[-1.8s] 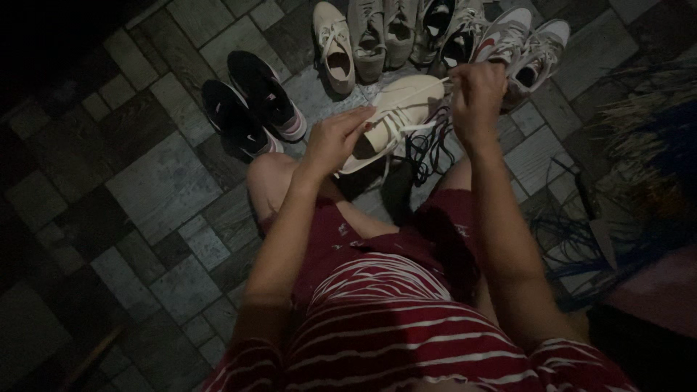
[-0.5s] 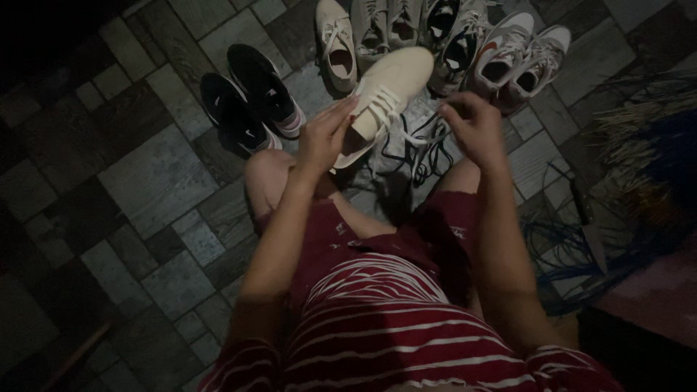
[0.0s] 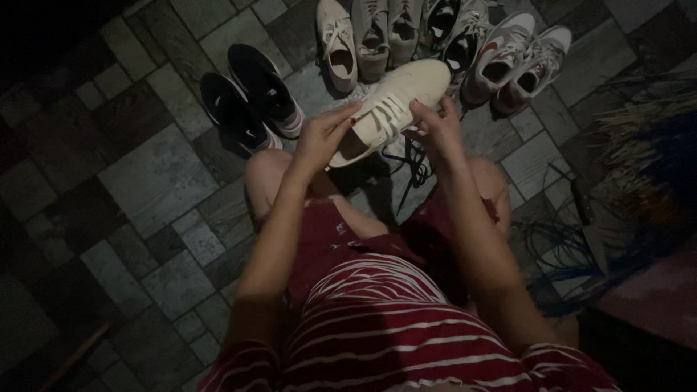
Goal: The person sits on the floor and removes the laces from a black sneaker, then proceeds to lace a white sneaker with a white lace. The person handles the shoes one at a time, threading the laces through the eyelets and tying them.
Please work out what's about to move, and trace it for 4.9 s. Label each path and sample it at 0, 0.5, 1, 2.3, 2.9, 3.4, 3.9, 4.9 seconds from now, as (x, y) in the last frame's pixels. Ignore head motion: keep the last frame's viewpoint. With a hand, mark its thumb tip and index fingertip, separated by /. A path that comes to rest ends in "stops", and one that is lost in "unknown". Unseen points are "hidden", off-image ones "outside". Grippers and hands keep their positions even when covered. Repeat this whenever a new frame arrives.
cream sneaker with white stripe: (387, 109) (393, 96) (375, 103) (365, 105) (368, 113) (366, 116) (368, 119) (379, 128)
white shoelace: (390, 117) (392, 110) (387, 120) (385, 116) (387, 127) (382, 137) (393, 126) (408, 133)
left hand: (352, 120)/(358, 102) (351, 104)/(369, 95) (374, 115)/(375, 106) (362, 114)/(362, 102) (365, 120)/(364, 112) (367, 121)/(371, 110) (367, 123)/(373, 120) (385, 134)/(390, 141)
right hand: (415, 104)/(431, 89) (423, 102)/(436, 78) (390, 117)/(398, 108) (416, 95)/(418, 94) (436, 91)/(436, 90) (387, 125)/(385, 114) (432, 92)/(441, 75) (448, 75)/(451, 82)

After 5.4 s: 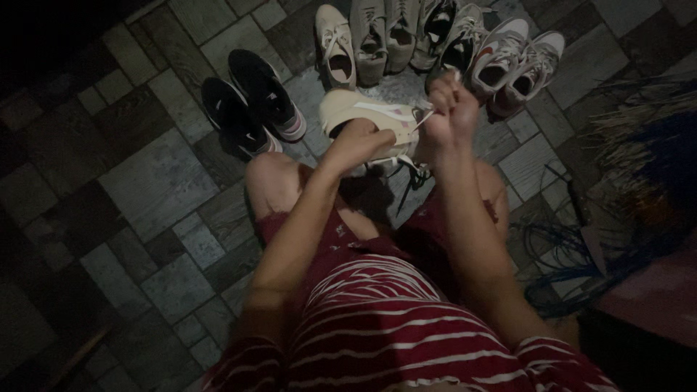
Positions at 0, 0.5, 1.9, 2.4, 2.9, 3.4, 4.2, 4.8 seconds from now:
cream sneaker with white stripe: (379, 125) (367, 110) (372, 108) (370, 93) (365, 96) (361, 92) (362, 151) (367, 140)
white shoelace: (412, 133) (400, 120) (387, 122) (383, 113) (381, 111) (376, 111) (366, 171) (383, 157)
left hand: (390, 137)/(391, 143) (384, 116)/(389, 111) (365, 132)/(366, 99) (372, 122)/(364, 89) (367, 123)/(358, 92) (360, 121)/(351, 93) (365, 142)/(374, 144) (369, 162)/(372, 143)
right hand: (453, 77)/(456, 76) (409, 132)/(407, 103) (396, 126)/(395, 114) (378, 129)/(387, 121) (377, 129)/(380, 126) (374, 140)/(380, 144) (384, 163)/(379, 148) (392, 146)/(388, 139)

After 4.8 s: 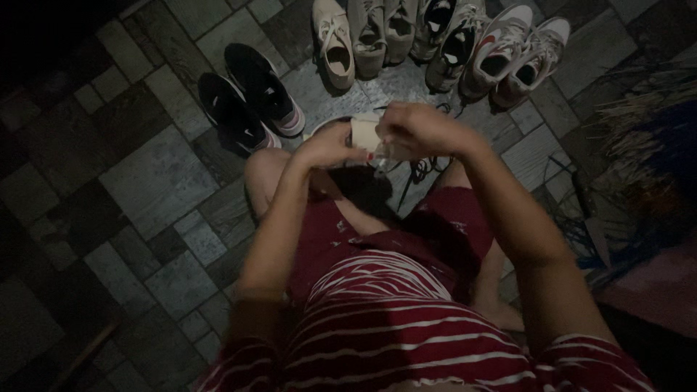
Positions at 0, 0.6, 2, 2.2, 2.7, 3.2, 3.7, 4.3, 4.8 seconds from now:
cream sneaker with white stripe: (366, 135) (366, 128) (365, 116) (365, 116) (362, 116) (366, 111) (373, 107) (372, 114) (358, 94)
white shoelace: (382, 152) (384, 141) (380, 118) (381, 116) (391, 110) (374, 115) (383, 118) (388, 110) (370, 103)
left hand: (368, 158)/(371, 138) (369, 141)/(373, 130) (368, 129)/(363, 123) (366, 133)/(358, 126) (353, 137)/(350, 128) (362, 131)/(363, 123) (368, 131)/(368, 120) (365, 137)/(362, 124) (356, 121)/(355, 112)
right hand: (391, 142)/(386, 134) (389, 136)/(387, 122) (392, 125)/(387, 104) (385, 126)/(383, 120) (463, 88)/(462, 84) (382, 131)/(378, 122) (403, 122)/(406, 112) (435, 77)/(435, 61) (381, 131)/(382, 122)

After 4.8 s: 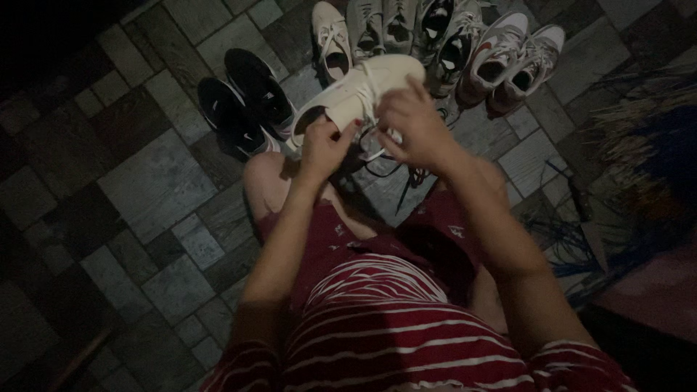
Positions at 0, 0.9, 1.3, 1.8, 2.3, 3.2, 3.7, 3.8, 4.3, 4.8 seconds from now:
cream sneaker with white stripe: (357, 98) (350, 108) (364, 131) (368, 119) (354, 116) (352, 102) (352, 99) stops
white shoelace: (369, 107) (364, 88) (370, 131) (380, 121) (381, 115) (377, 115) (379, 127) (381, 134) (377, 126) (395, 104)
left hand: (356, 124)/(354, 116) (363, 147)/(351, 152) (334, 105)/(364, 119) (361, 120)/(371, 116) (350, 115)/(352, 110) (357, 113)/(357, 107) (360, 115)/(361, 113) (361, 114)/(361, 110) (361, 113)/(361, 107) (351, 107)/(351, 100)
right hand: (380, 134)/(381, 126) (371, 109)/(378, 104) (380, 124)/(380, 118) (379, 126)/(387, 112) (417, 93)/(420, 93) (371, 139)/(375, 132) (383, 147)/(394, 155) (381, 151)/(387, 158) (380, 109)/(386, 105) (470, 70)/(460, 66)

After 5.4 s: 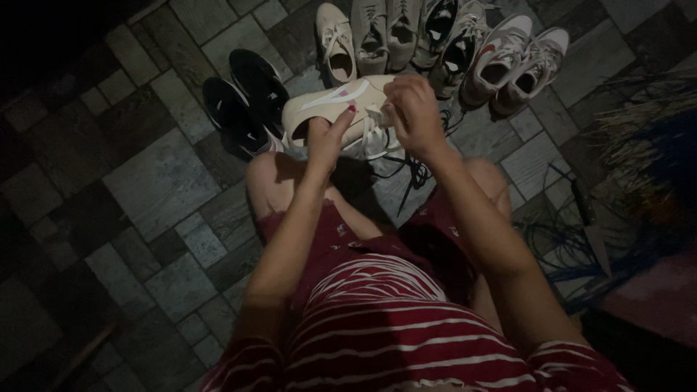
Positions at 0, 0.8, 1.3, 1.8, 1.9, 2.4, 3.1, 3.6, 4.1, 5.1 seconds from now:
cream sneaker with white stripe: (348, 109) (358, 114) (353, 110) (355, 110) (354, 108) (358, 109) (361, 104) (365, 117) (366, 127) (365, 131)
white shoelace: (377, 128) (399, 113) (382, 128) (387, 136) (390, 137) (379, 130) (372, 135) (368, 124) (374, 135) (379, 114)
left hand: (351, 112)/(353, 104) (358, 119)/(358, 114) (365, 117)/(362, 117) (372, 123)/(369, 117) (370, 126)/(368, 118) (353, 119)/(357, 99) (349, 105)/(360, 99) (354, 109)/(365, 105) (358, 114)/(369, 116) (353, 112)/(369, 117)
right hand: (387, 107)/(389, 100) (443, 77)/(441, 76) (390, 125)/(393, 105) (390, 123)/(389, 124) (406, 110)/(404, 113) (418, 106)/(424, 96) (375, 135)/(372, 125) (379, 128)/(381, 89) (381, 126)/(368, 119) (389, 140)/(389, 124)

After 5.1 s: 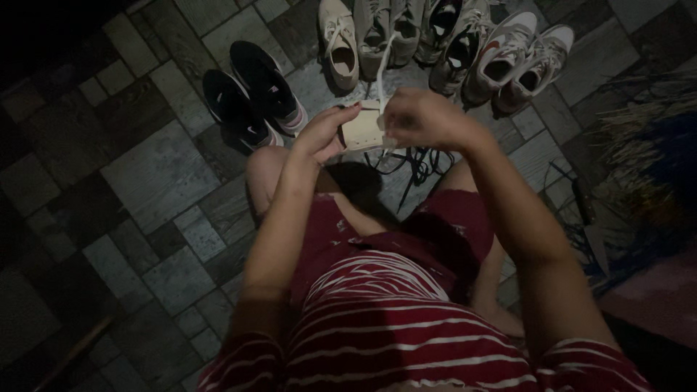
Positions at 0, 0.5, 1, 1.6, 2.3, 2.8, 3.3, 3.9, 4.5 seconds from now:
cream sneaker with white stripe: (367, 126) (361, 138) (357, 133) (370, 141) (371, 128) (370, 109) (388, 93) (385, 91) (370, 72)
white shoelace: (382, 109) (373, 156) (369, 154) (378, 142) (387, 134) (388, 121) (417, 92) (398, 91) (409, 69)
left hand: (355, 106)/(371, 112) (361, 111)/(366, 124) (359, 111)/(362, 125) (354, 139)/(362, 118) (359, 130)/(359, 117) (369, 117)/(360, 106) (369, 113)/(364, 101) (377, 112)/(374, 98) (354, 95)/(347, 83)
right hand: (391, 136)/(392, 119) (386, 166)/(373, 146) (383, 157)/(377, 142) (398, 136)/(396, 130) (402, 128)/(400, 116) (399, 120)/(394, 104) (499, 51)/(499, 54) (408, 102)/(412, 97) (451, 77)/(462, 59)

